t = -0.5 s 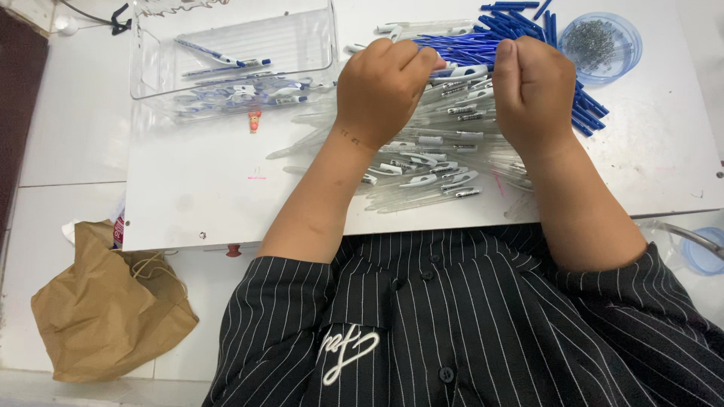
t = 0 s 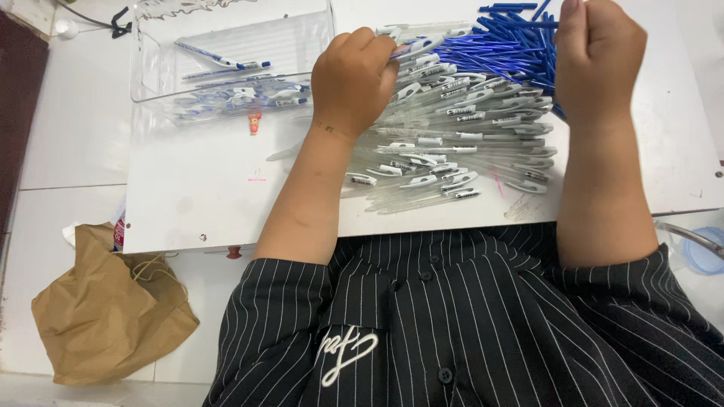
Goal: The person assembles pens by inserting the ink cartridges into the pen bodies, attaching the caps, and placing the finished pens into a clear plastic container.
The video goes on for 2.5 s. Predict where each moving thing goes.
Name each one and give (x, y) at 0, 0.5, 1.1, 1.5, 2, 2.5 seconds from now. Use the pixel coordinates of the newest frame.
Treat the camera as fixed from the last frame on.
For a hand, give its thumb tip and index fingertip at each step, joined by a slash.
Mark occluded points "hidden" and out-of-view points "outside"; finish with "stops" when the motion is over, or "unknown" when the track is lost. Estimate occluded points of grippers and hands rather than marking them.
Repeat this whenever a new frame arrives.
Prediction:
bunch of clear pen bodies with white clips: (398, 52) (404, 67) (408, 68) (427, 71) (417, 71) (386, 49)
blue plastic pen cap piece: (547, 25) (583, 52) (550, 22) hidden hidden hidden
left hand: (388, 60)/(387, 59) (387, 71)/(389, 73) (402, 64)/(389, 77) (438, 45)/(414, 61) (389, 37)/(415, 39) (352, 51)/(383, 22)
right hand: (572, 2)/(575, 53) (618, 41)/(645, 58) (554, 21)/(584, 63) (478, 58)/(463, 58) (459, 82)/(454, 99) (511, 49)/(504, 56)

